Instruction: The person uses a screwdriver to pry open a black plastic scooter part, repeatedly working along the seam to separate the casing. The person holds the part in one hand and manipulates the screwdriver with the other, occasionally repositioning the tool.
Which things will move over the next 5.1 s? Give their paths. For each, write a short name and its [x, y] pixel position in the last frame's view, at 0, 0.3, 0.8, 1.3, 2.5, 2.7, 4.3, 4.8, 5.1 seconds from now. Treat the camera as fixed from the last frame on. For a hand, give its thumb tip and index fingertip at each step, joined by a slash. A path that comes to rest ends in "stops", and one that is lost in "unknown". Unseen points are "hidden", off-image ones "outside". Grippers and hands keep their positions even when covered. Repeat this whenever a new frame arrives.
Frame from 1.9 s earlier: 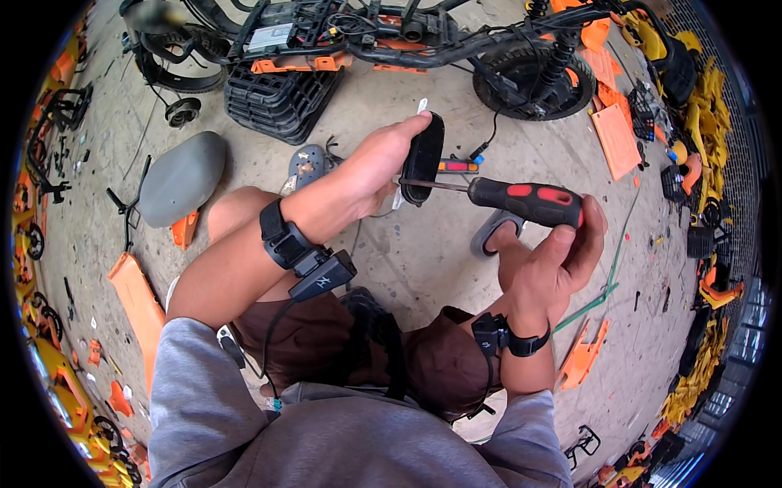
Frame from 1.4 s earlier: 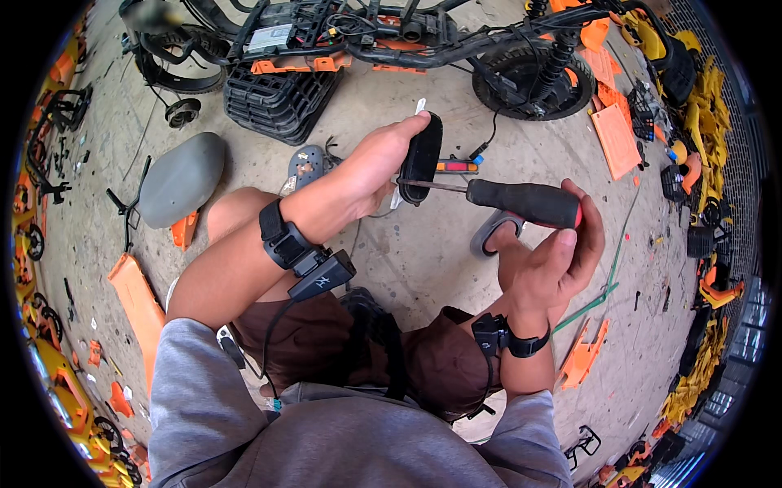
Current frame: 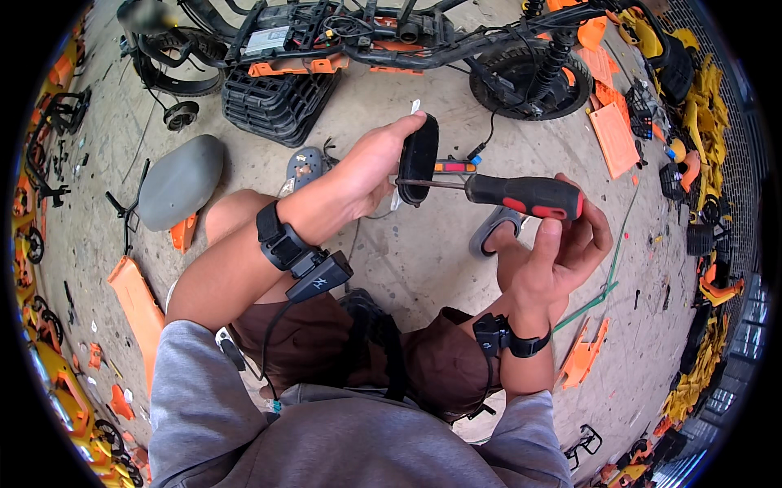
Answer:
black oval plastic scooter part: [418, 159] [419, 155] [417, 154] [405, 145] [380, 134] [374, 123] [370, 122] [388, 120] [392, 115]
red and black screwdriver: [499, 192] [499, 195] [494, 202] [493, 204] [490, 204] [498, 185] [495, 146] [490, 171] [489, 170]
left hand: [418, 115]/[434, 135] [424, 139]/[425, 134] [420, 144]/[419, 137] [407, 132]/[402, 123] [381, 127]/[380, 111] [377, 119]/[376, 105] [374, 84]/[394, 111] [378, 83]/[402, 99] [385, 76]/[407, 95]
right hand: [549, 222]/[586, 198] [553, 230]/[586, 193] [540, 237]/[578, 193] [538, 236]/[574, 194] [488, 227]/[529, 190] [493, 205]/[533, 170] [488, 154]/[511, 133] [512, 188]/[538, 162] [509, 186]/[538, 164]

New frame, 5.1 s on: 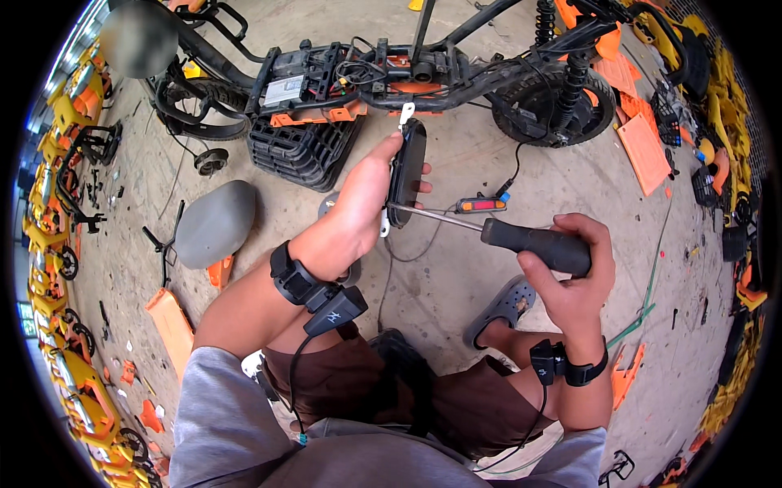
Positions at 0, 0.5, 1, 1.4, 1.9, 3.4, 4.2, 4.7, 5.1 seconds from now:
black oval plastic scooter part: [406, 173] [398, 169] [401, 173] [388, 165] [382, 162] [414, 168] [423, 175] stops
red and black screwdriver: [501, 234] [496, 223] [508, 219] [504, 211] [503, 204] [564, 239] [540, 249] stops
left hand: [394, 134]/[420, 149] [387, 133]/[411, 147] [394, 134]/[415, 149] [382, 127]/[406, 137] [370, 126]/[398, 137] [389, 121]/[444, 128] [389, 118]/[457, 136] [393, 121]/[458, 137] [398, 120]/[457, 135]
right hand: [521, 250]/[553, 223] [537, 227]/[554, 202] [543, 206]/[548, 207] [545, 195]/[546, 194] [534, 190]/[539, 187] [616, 213]/[594, 212] [537, 235]/[556, 221] [528, 240]/[550, 224] [521, 242]/[547, 226]

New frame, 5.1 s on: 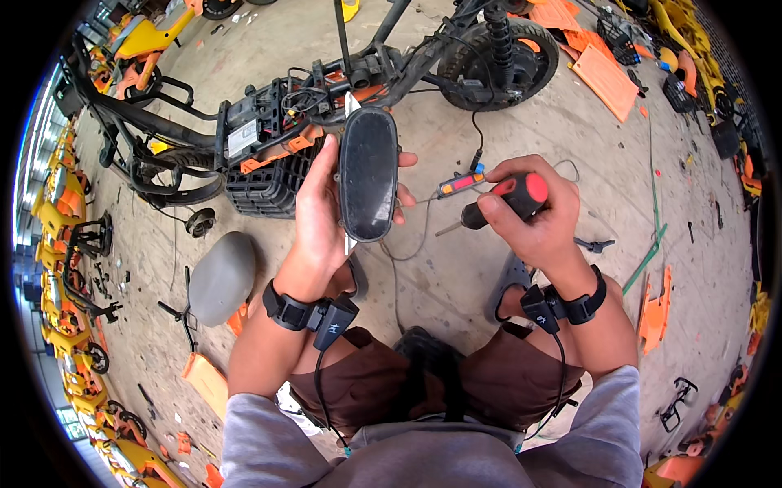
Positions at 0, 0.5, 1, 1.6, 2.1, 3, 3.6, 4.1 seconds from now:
black oval plastic scooter part: [368, 174] [366, 171] [390, 173] [390, 183] [384, 180] [399, 188] [408, 193] [406, 192]
red and black screwdriver: [491, 207] [453, 229] [441, 269] [446, 271] [444, 251] [521, 160] [488, 167] [488, 166]
left hand: [328, 134]/[388, 127] [325, 130]/[385, 130] [366, 155]/[411, 141] [373, 163]/[411, 159] [363, 147]/[400, 149] [354, 139]/[422, 152] [356, 138]/[432, 159] [355, 139]/[429, 157]
right hand: [474, 203]/[495, 179] [439, 242]/[448, 219] [437, 277]/[446, 269] [442, 279]/[451, 272] [446, 250]/[454, 244] [586, 139]/[556, 153] [558, 145]/[532, 167] [558, 145]/[531, 164]

